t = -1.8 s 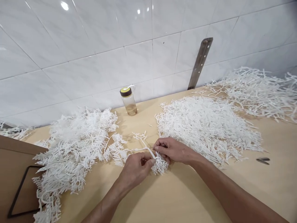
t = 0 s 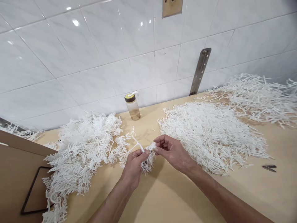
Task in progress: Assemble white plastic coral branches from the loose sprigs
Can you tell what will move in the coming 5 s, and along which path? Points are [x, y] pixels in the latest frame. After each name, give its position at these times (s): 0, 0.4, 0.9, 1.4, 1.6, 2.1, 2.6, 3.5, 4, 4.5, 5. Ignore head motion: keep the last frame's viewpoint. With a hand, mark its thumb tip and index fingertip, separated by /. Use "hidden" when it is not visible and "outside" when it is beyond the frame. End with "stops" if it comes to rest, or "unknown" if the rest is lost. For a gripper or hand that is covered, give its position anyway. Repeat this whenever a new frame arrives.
white plastic coral branch: [141, 147] [139, 145] [143, 145] [145, 145] [145, 144] [146, 145] [146, 145] [147, 150] stops
left hand: [151, 150]/[153, 154] [149, 147]/[149, 152] [153, 150]/[154, 155] [155, 150]/[154, 154] [155, 149]/[154, 154] [156, 152]/[155, 154] [156, 153]/[155, 155] [155, 157]/[155, 159] [153, 158]/[156, 160] [155, 159]/[153, 164] [155, 157]/[154, 162]
right hand: [154, 149]/[154, 143] [154, 153]/[153, 148] [159, 152]/[158, 152] [165, 142]/[165, 145] [161, 144]/[159, 144] [155, 151]/[155, 153] [157, 149]/[156, 151] [156, 155]/[155, 155] [155, 155]/[157, 159] [154, 159]/[155, 158] [156, 156]/[152, 156]

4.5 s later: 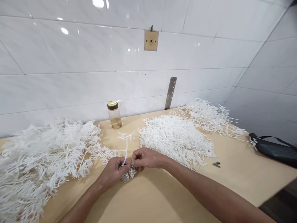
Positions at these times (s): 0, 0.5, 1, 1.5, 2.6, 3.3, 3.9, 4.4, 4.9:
right hand: [133, 166]/[134, 166] [134, 163]/[130, 163] [135, 164]/[135, 167] [134, 156]/[133, 160] [134, 163]/[134, 166] [141, 151]/[141, 153] [138, 155]/[136, 157] [134, 163]/[136, 168] [135, 166]/[137, 171]

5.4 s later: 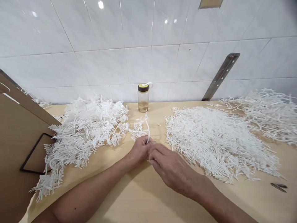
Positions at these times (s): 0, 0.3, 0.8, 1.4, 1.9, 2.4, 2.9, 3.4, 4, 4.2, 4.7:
white plastic coral branch: [148, 134] [150, 137] [151, 137] [150, 136] [150, 136] [151, 137] [153, 138] [155, 138] [151, 138] stops
small white plastic sprig: hidden [189, 127] [160, 148] [159, 149] [159, 145] [159, 147] [160, 146] [159, 149] hidden hidden hidden
small white plastic sprig: hidden hidden hidden hidden hidden hidden hidden hidden [183, 130] [186, 129] [160, 148]
right hand: [156, 155]/[155, 160] [191, 128]/[190, 128] [161, 149]/[159, 149] [161, 150]/[162, 152] [159, 143]/[161, 150] [160, 145]/[160, 149] [162, 146]/[162, 149] [163, 149]/[163, 153] [184, 130]/[184, 131] [183, 131]/[180, 128] [162, 148]/[161, 151]

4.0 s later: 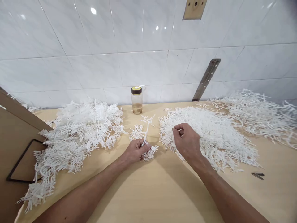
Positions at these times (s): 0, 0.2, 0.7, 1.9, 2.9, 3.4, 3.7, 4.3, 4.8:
small white plastic sprig: [174, 129] [177, 128] [154, 147] [152, 146] [152, 146] [152, 145] [152, 146] [152, 151] hidden
left hand: [155, 144]/[147, 151] [154, 143]/[150, 149] [155, 145]/[151, 151] [154, 143]/[151, 148] [154, 143]/[148, 148] [154, 143]/[150, 149] [154, 144]/[149, 149] [156, 150]/[151, 154] [154, 145]/[153, 149]
right hand: [176, 129]/[176, 130] [174, 130]/[171, 128] [156, 147]/[154, 150] [154, 146]/[155, 149] [156, 144]/[156, 148] [154, 144]/[154, 147] [154, 144]/[154, 147] [156, 147]/[155, 150] [183, 127]/[183, 123]

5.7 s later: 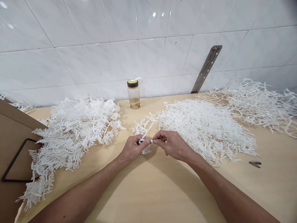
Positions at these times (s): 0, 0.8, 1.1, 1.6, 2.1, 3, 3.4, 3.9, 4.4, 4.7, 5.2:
white plastic coral branch: [144, 135] [146, 137] [146, 137] [140, 133] [142, 132] [142, 134] [141, 134] [139, 134] stops
small white plastic sprig: [152, 141] [152, 144] [151, 145] [146, 151] hidden hidden hidden hidden hidden hidden hidden
small white plastic sprig: hidden hidden hidden hidden [186, 116] [154, 133] [152, 137] stops
left hand: [152, 141]/[151, 144] [154, 143]/[150, 148] [154, 143]/[151, 148] [150, 137]/[145, 144] [145, 131]/[149, 136] [148, 135]/[148, 144] [150, 140]/[150, 144] [152, 145]/[150, 144] [151, 140]/[148, 142] stops
right hand: [154, 140]/[154, 143] [154, 144]/[155, 146] [155, 144]/[154, 147] [151, 150]/[152, 152] [182, 118]/[182, 115] [155, 135]/[156, 137] [153, 136]/[154, 139] [153, 136]/[152, 137] [152, 136]/[153, 138] [153, 137]/[151, 138] [154, 136]/[154, 140]

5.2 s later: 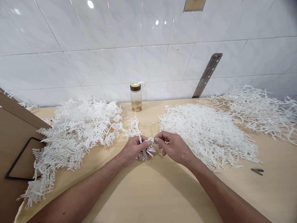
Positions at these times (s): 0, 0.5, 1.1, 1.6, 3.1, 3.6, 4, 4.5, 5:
small white plastic sprig: hidden hidden hidden hidden [177, 125] [161, 132] [152, 140] [152, 141] hidden
right hand: [155, 139]/[155, 143] [155, 141]/[155, 144] [155, 139]/[155, 143] [156, 140]/[154, 143] [179, 124]/[178, 126] [165, 132]/[163, 132] [154, 140]/[153, 144] [159, 137]/[157, 141] [206, 116]/[205, 113]

